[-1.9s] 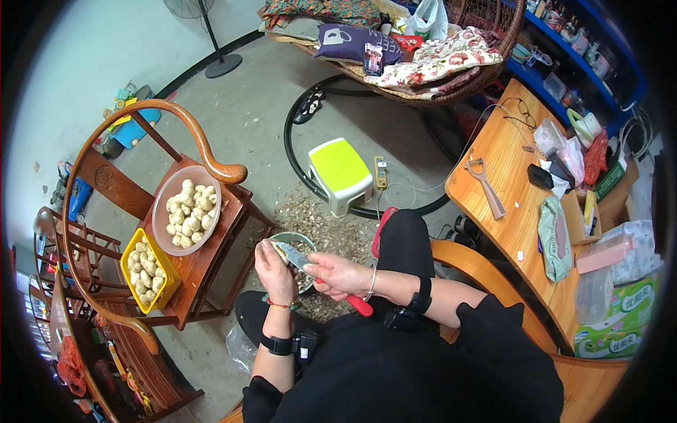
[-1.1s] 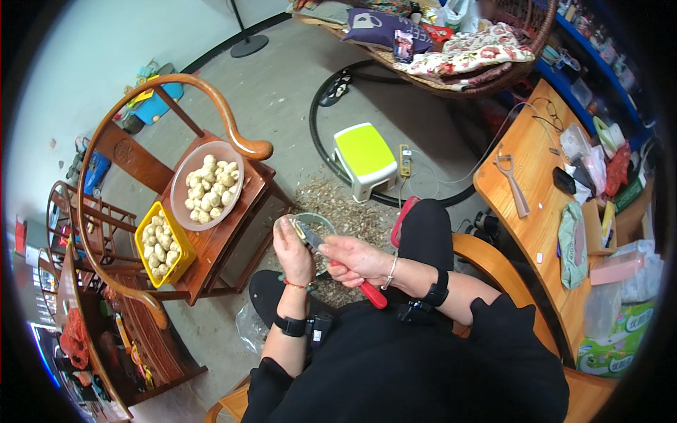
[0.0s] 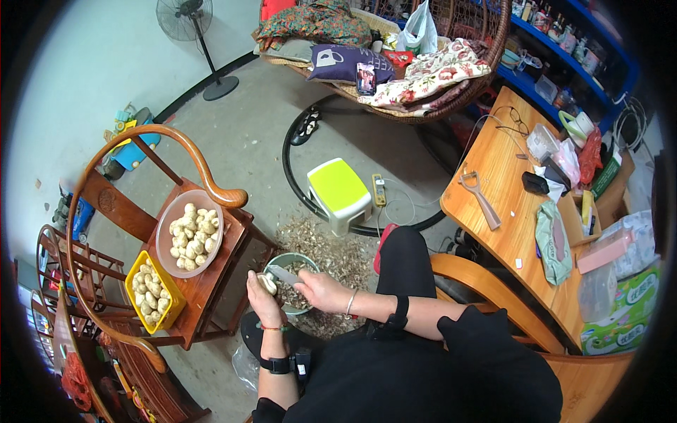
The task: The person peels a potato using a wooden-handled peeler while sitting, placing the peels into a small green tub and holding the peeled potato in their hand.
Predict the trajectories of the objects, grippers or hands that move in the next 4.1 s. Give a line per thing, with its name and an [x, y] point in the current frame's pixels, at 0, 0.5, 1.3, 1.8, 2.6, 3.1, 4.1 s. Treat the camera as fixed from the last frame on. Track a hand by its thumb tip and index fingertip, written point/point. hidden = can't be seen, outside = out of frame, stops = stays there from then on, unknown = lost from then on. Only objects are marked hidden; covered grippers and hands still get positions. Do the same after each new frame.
red-handled knife: [296, 282] [327, 272] [383, 259] [517, 204] [510, 218] stops
beige Y-shaped peeler: [479, 198] [479, 198] [479, 198] [479, 198] [477, 196] [427, 198] [341, 281]
pale peeled potato: [268, 283] [237, 295] hidden hidden hidden hidden hidden
left hand: [250, 275]/[266, 278] [224, 291]/[232, 286] [192, 280]/[193, 277] [219, 331]/[223, 327] [221, 337]/[225, 333] [221, 342]/[226, 338] [227, 350]/[231, 347]
right hand: [297, 285]/[306, 282] [331, 274]/[344, 273] [379, 257]/[385, 254] [514, 212]/[515, 202] [483, 216]/[490, 202] [426, 222]/[428, 211] [347, 275]/[345, 270]

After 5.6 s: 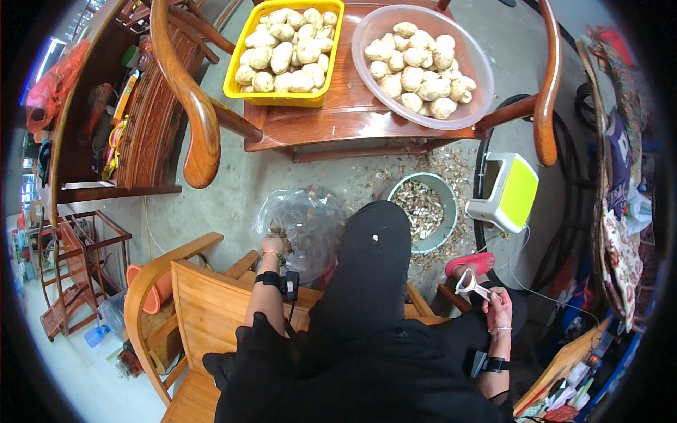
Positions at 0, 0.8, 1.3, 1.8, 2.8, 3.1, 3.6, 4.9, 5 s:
beige Y-shaped peeler: [476, 288] [468, 297] [459, 279] [458, 275] [509, 286] [525, 278] [521, 280] [516, 319] [518, 312]
brown-skinned potato: [277, 232] hidden hidden [268, 237] [482, 284] [498, 277] [474, 292] [471, 322] [473, 316]
left hand: [288, 239]/[284, 237] [285, 233]/[285, 234] [279, 223]/[281, 223] [268, 227]/[273, 230] [483, 299]/[491, 260] [490, 288]/[499, 255] [489, 284]/[492, 265] [482, 301]/[485, 321] [483, 292]/[486, 315]
right hand: [496, 293]/[494, 291] [482, 296]/[481, 295] [478, 285]/[476, 285] [479, 285]/[476, 282] [547, 304]/[545, 297] [560, 290]/[565, 276] [552, 293]/[569, 276] [559, 317]/[557, 318] [569, 306]/[563, 310]

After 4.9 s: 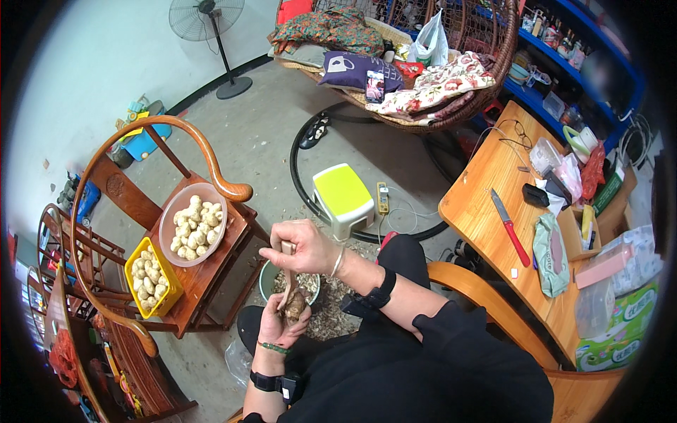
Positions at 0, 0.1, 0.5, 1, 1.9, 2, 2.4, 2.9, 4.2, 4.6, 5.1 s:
beige Y-shaped peeler: [289, 278] [283, 275] [287, 259] [282, 273] [291, 260] [288, 262] [288, 256] [283, 270] [285, 262] [289, 266] [292, 262]
brown-skinned potato: [294, 307] [290, 303] [282, 295] [282, 301] [270, 302] [265, 297] [271, 295] stops
left hand: [282, 293]/[304, 296] [274, 289]/[298, 294] [267, 281]/[289, 286] [266, 283]/[287, 291] [252, 286]/[271, 293] [244, 284]/[271, 289] [256, 283]/[274, 298] [255, 281]/[274, 283] [260, 281]/[280, 292] [254, 279]/[278, 284] [250, 281]/[278, 283]
right hand: [266, 253]/[284, 249] [266, 241]/[283, 241] [275, 215]/[290, 223] [267, 226]/[277, 232] [283, 219]/[289, 224] [279, 222]/[285, 226] [279, 216]/[285, 220] [273, 225]/[281, 231] [285, 215]/[293, 221] [280, 221]/[288, 228] [284, 218]/[293, 225]

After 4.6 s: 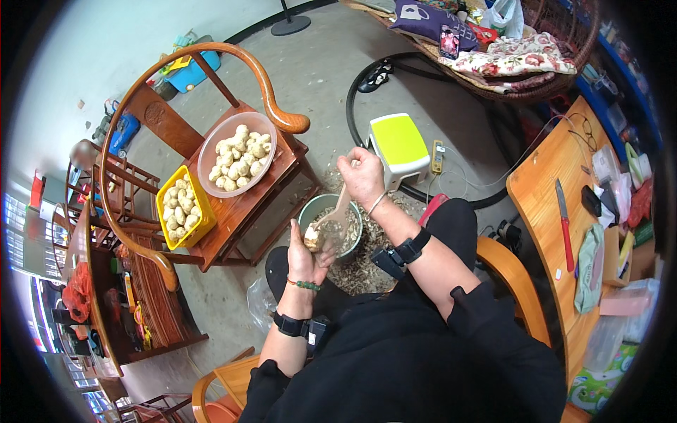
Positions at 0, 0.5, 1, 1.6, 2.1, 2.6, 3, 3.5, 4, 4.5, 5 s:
beige Y-shaped peeler: [340, 209] [344, 206] [343, 207] [340, 213] [340, 213] [341, 206] [348, 206] [354, 199] [340, 214] [336, 218] [346, 211]
right hand: [339, 159]/[346, 168] [344, 156]/[352, 166] [341, 159]/[347, 166] [336, 165]/[344, 174] [340, 161]/[345, 169] [347, 154]/[354, 161] [348, 157]/[354, 165] [360, 151]/[365, 161] [341, 163]/[349, 172] [337, 163]/[345, 171] [343, 163]/[351, 171]

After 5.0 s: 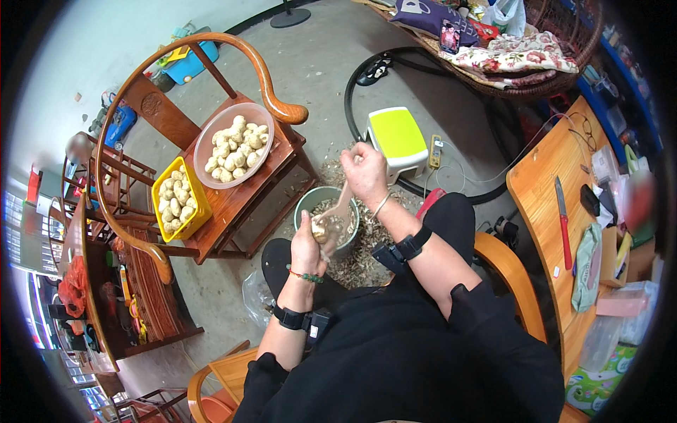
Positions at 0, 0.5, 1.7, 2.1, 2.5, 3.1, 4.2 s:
beige Y-shaped peeler: [343, 203] [344, 198] [344, 203] [343, 209] [354, 194] [344, 210] [354, 193]
left hand: [303, 212]/[326, 218] [307, 215]/[322, 224] [312, 218]/[329, 229] [312, 219]/[329, 225] [302, 213]/[326, 225] [311, 216]/[331, 224] [323, 220]/[319, 218]
right hand: [341, 155]/[348, 163] [345, 151]/[351, 159] [355, 149]/[360, 158] [342, 156]/[348, 165] [365, 147]/[369, 156] [345, 159]/[350, 167] [366, 146]/[371, 157]

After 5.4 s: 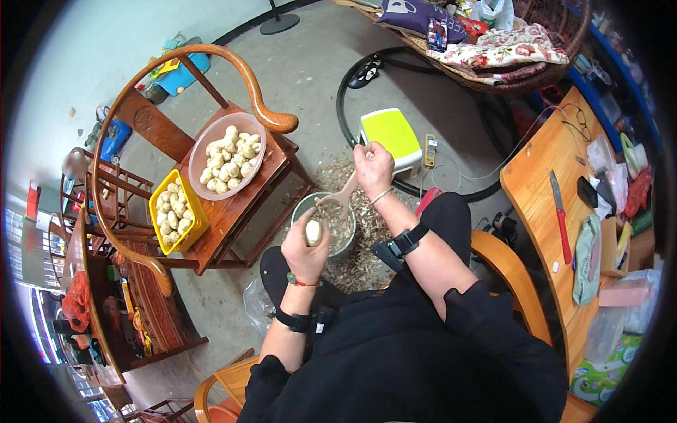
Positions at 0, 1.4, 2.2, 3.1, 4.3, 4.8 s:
beige Y-shaped peeler: [345, 192] [335, 190] [349, 195] [333, 209] [341, 205] [339, 205]
left hand: [327, 223]/[315, 210] [333, 232]/[322, 226] [291, 217]/[318, 225] [298, 219]/[314, 229] [293, 217]/[320, 225] [306, 222]/[322, 230]
right hand: [357, 148]/[362, 159] [358, 140]/[363, 152] [360, 149]/[367, 158] [337, 159]/[342, 167] stops

